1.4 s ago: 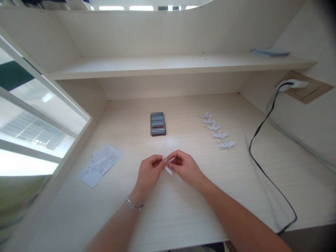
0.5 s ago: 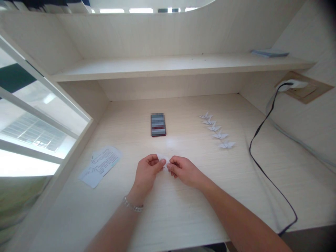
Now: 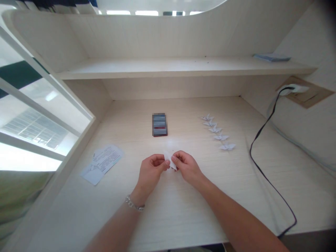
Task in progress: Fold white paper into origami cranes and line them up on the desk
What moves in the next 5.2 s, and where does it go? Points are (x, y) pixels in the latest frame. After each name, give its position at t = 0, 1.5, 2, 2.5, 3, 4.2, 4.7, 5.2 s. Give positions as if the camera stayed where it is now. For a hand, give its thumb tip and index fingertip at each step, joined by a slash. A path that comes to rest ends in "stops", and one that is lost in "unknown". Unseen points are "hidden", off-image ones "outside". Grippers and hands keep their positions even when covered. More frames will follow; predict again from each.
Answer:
left hand: (171, 162)/(169, 158) (164, 159)/(167, 157) (168, 162)/(165, 157) (170, 161)/(166, 158) (169, 161)/(167, 161) (169, 161)/(169, 166) stops
right hand: (172, 157)/(173, 162) (174, 163)/(174, 168) (171, 159)/(170, 159) (172, 157)/(173, 164) (172, 157)/(174, 165) (170, 162)/(174, 168) (172, 158)/(173, 165) (171, 164)/(172, 170)

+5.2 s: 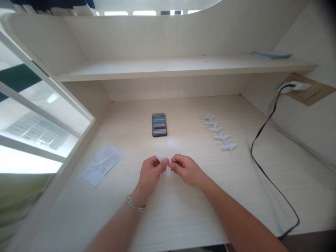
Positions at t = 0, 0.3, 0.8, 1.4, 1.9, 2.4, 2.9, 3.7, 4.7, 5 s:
left hand: (168, 161)/(168, 165) (169, 161)/(169, 162) (168, 161)/(168, 161) (170, 162)/(171, 163) (160, 157)/(157, 153) (169, 162)/(168, 159) (166, 160)/(164, 156) (166, 162)/(166, 161) (168, 162)/(167, 157) (169, 163)/(170, 159)
right hand: (170, 164)/(172, 170) (172, 165)/(173, 170) (172, 162)/(173, 166) (173, 163)/(174, 166) (176, 158)/(177, 161) (174, 160)/(173, 161) (174, 157)/(175, 163) (176, 160)/(174, 158) (173, 160)/(171, 157) (172, 162)/(170, 159)

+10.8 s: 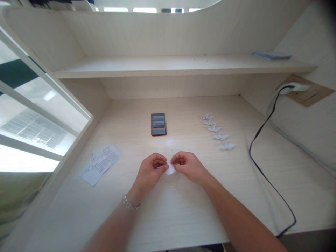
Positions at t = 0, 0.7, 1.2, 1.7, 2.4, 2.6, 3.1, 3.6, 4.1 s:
partly folded white paper: (170, 169) (171, 168) (169, 167) (170, 162) (172, 162) (173, 169) (171, 167) (169, 164) (169, 168)
left hand: (168, 165)/(166, 161) (168, 167)/(169, 162) (166, 167)/(167, 162) (166, 162)/(164, 159) (166, 161)/(168, 156) (170, 167)/(174, 161) (169, 165)/(170, 166) stops
right hand: (177, 167)/(172, 163) (175, 166)/(174, 162) (175, 164)/(174, 160) (178, 156)/(178, 153) (175, 157)/(175, 146) (175, 163)/(172, 149) (173, 161)/(171, 160) (171, 164)/(170, 162) (171, 166)/(170, 164)

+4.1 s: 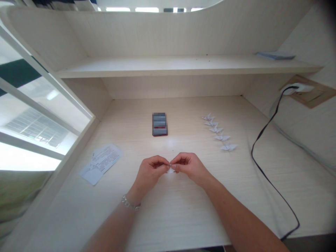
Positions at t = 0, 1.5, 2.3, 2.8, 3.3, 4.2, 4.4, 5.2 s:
left hand: (169, 167)/(170, 166) (169, 165)/(167, 160) (169, 165)/(166, 162) (170, 165)/(167, 161) (167, 164)/(164, 160) (169, 168)/(169, 166) stops
right hand: (171, 167)/(171, 165) (172, 164)/(170, 163) (173, 163)/(171, 164) (173, 164)/(171, 165) (173, 164)/(170, 160) (174, 167)/(172, 170) (175, 166)/(173, 169) (179, 171)/(172, 173)

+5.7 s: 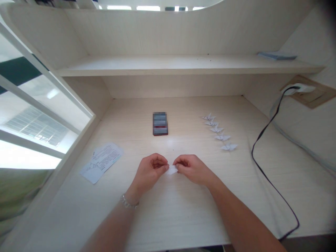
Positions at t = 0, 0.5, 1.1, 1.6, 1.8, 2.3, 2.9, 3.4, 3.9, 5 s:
partly folded white paper: (171, 169) (170, 169) (173, 164) (170, 163) (172, 161) (170, 159) (171, 164) stops
left hand: (169, 167)/(168, 164) (167, 167)/(169, 164) (172, 165)/(171, 162) (168, 161)/(167, 161) (168, 161)/(169, 160) (168, 162)/(167, 157) (172, 165)/(171, 162) stops
right hand: (179, 167)/(173, 169) (175, 166)/(173, 170) (174, 159)/(173, 162) (171, 161)/(174, 165) (171, 164)/(170, 159) (172, 160)/(171, 156) (172, 164)/(170, 163) (173, 164)/(169, 161) (172, 166)/(170, 164) (173, 162)/(170, 162)

